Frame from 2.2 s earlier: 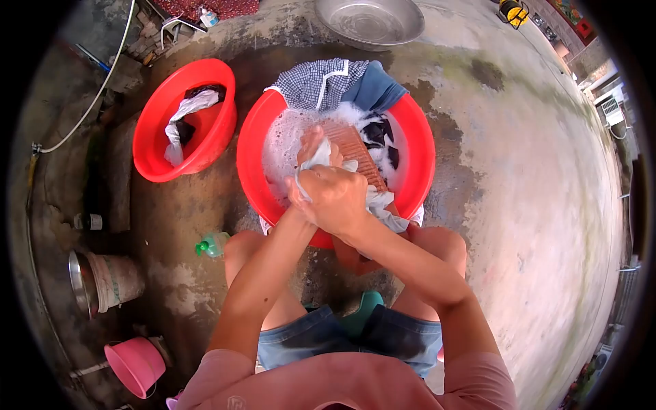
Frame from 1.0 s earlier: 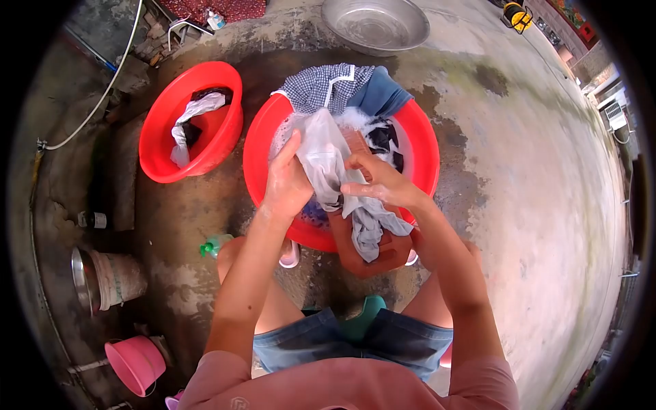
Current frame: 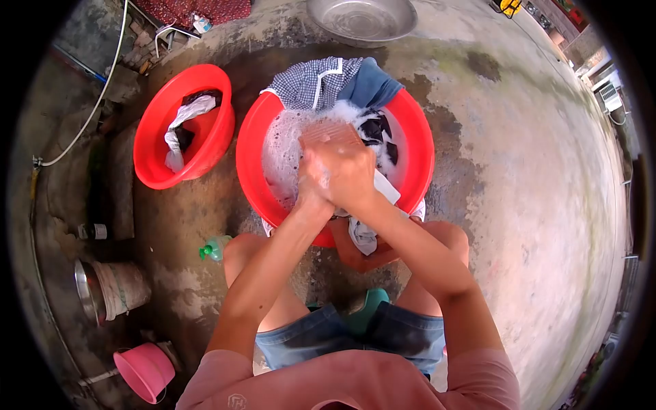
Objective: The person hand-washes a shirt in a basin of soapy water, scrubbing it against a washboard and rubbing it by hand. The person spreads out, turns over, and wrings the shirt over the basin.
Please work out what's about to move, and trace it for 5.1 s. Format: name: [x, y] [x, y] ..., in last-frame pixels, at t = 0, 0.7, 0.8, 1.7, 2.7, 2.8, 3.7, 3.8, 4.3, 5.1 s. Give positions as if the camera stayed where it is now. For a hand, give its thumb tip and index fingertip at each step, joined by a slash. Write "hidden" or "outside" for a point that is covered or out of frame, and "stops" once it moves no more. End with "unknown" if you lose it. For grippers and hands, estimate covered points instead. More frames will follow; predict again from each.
white printed T-shirt: [359, 203] [352, 185] [353, 195] [366, 187] [353, 184] [347, 212] [337, 216] [340, 214] [350, 193] [277, 144]
left hand: [306, 149]/[330, 143] [303, 133]/[320, 138] [323, 138]/[335, 128] [313, 149]/[330, 142] [307, 139]/[324, 137] [314, 142]/[333, 144] [310, 147]/[328, 150] [307, 148]/[327, 150] [352, 190]/[351, 166] [279, 176]/[284, 162]
right hand: [313, 147]/[329, 158] [295, 187]/[310, 185] [335, 126]/[345, 139] [294, 183]/[308, 187] [328, 130]/[341, 145] [325, 133]/[338, 148] [306, 164]/[325, 176] [317, 142]/[332, 164] [345, 126]/[335, 132] [388, 185]/[386, 185]

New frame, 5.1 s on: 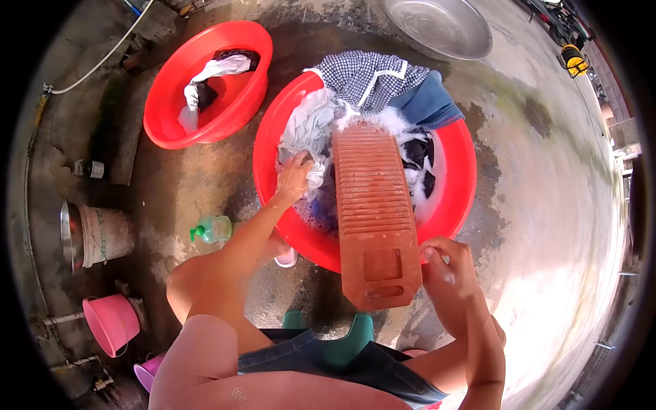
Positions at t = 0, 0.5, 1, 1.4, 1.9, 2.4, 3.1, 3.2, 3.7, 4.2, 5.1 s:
white printed T-shirt: [308, 138] [314, 143] [367, 156] [375, 203] [375, 198] [375, 193] [373, 211] [375, 204] [364, 209] [395, 235] [310, 130]
brown ridged washboard: [373, 210] [373, 210] [373, 210] [373, 210] [373, 210] [373, 210] [373, 210] [373, 210] [369, 223] [353, 218] [353, 218]
left hand: [300, 176]/[310, 161] [333, 211]/[333, 199] [368, 174]/[361, 154] [356, 202]/[348, 195] [373, 182]/[372, 174] [373, 176]/[374, 171] [376, 192]/[371, 196] [377, 183]/[371, 189] [353, 207]/[343, 197] [425, 202]/[404, 171] [306, 184]/[307, 175]
right hand: [429, 248]/[427, 246] [409, 231]/[409, 229] [354, 219]/[379, 173] [403, 204]/[403, 188] [381, 173]/[387, 173] [379, 166]/[383, 168] [381, 187]/[381, 190] [382, 179]/[383, 183] [399, 236]/[404, 242] [385, 253]/[454, 171] [414, 253]/[413, 254]

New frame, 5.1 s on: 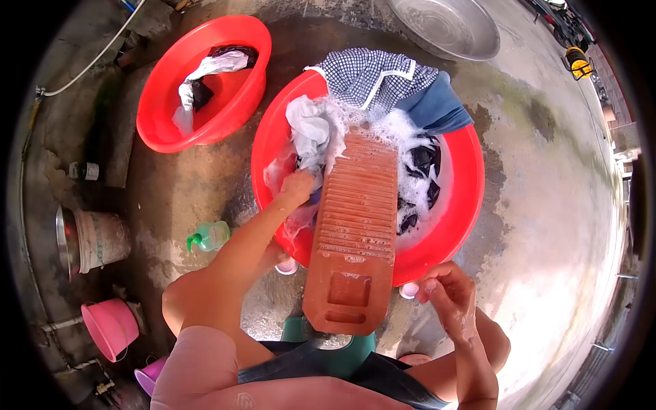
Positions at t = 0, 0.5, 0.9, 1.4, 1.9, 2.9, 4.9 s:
white printed T-shirt: [312, 133] [310, 154] [266, 172] [269, 156] [211, 280] [309, 168] [165, 151]
brown ridged washboard: [356, 225] [356, 225] [355, 223] [382, 225] [422, 223] [411, 220] [411, 220]
left hand: [308, 191]/[309, 182] [311, 203]/[314, 201] [217, 80]/[262, 53] [212, 106]/[226, 72] [249, 118]/[283, 163] [264, 156]/[274, 151] unknown
right hand: [427, 282]/[425, 282] [422, 279]/[421, 278] [366, 245]/[378, 223] [416, 221]/[411, 221] [433, 217]/[438, 192] [358, 159]/[357, 153] unknown

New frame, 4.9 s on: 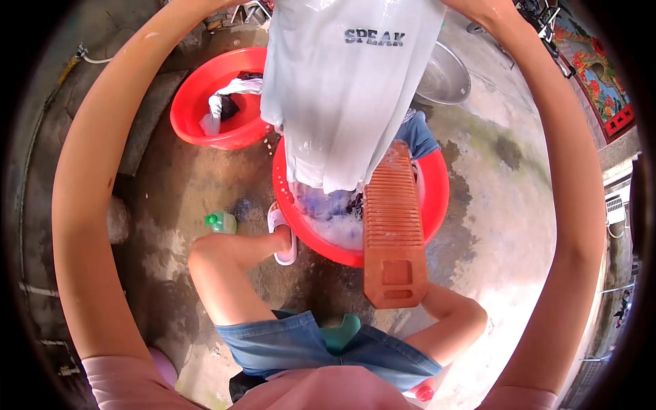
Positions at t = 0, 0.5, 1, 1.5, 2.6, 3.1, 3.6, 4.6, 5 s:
white printed T-shirt: [343, 87] [330, 175] [329, 184] [353, 104] [393, 191] [389, 178] [369, 178] [381, 203] [354, 215]
left hand: outside [326, 170]/[324, 170] [312, 184]/[315, 182] [361, 38]/[351, 46] [379, 180]/[387, 175] [373, 158]/[383, 156] [373, 154]/[384, 153] [383, 228]/[392, 224] [359, 241]/[360, 240]
right hand: outside [344, 168]/[344, 168] [344, 177]/[344, 177] [390, 60]/[389, 47] [413, 191]/[408, 186] [387, 210]/[423, 188] [378, 186]/[359, 183] [368, 170]/[358, 175] [334, 203]/[335, 199]

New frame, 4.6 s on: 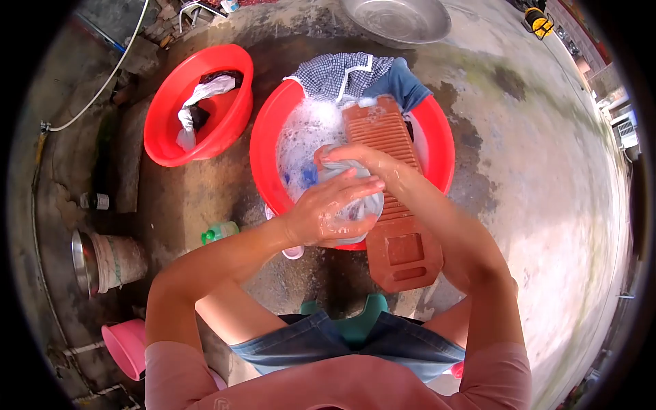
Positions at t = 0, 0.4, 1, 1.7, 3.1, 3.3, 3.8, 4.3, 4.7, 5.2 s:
white printed T-shirt: [352, 193] [338, 202] [346, 153] [316, 158] outside [535, 34] [98, 143] [76, 224] hidden hidden
left hand: [361, 223]/[367, 220] [350, 231]/[349, 230] [345, 178]/[355, 176] [235, 164]/[253, 146] unknown
right hand: [327, 153]/[319, 161] [313, 193]/[316, 187] [357, 139]/[331, 141] [526, 116]/[514, 80] unknown

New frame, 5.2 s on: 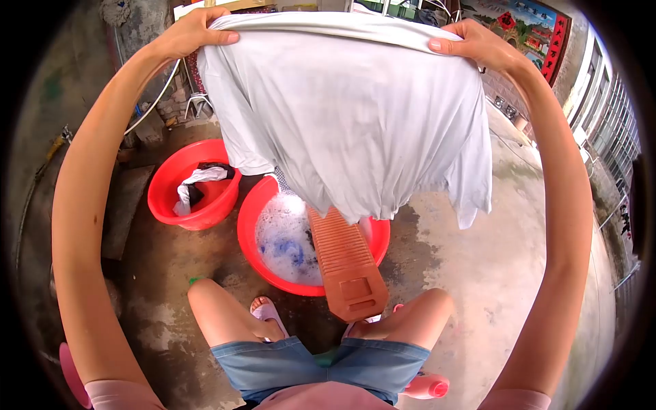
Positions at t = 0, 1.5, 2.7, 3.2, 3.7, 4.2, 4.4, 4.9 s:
white printed T-shirt: [348, 113] [345, 125] [328, 121] [329, 115] [331, 140] [247, 116] [251, 140] [336, 220]
left hand: [240, 40]/[237, 31] [218, 19]/[213, 23] [219, 19]/[234, 4] [200, 20]/[215, 20] [228, 21]/[232, 24] [298, 2]/[301, 15] outside [299, 162]/[308, 171]
right hand: [430, 50]/[432, 49] [456, 51]/[453, 58] [451, 26]/[437, 27] [474, 28]/[463, 31] [496, 33]/[491, 41] [285, 157]/[290, 108] [284, 199]/[277, 178] [384, 228]/[385, 221]

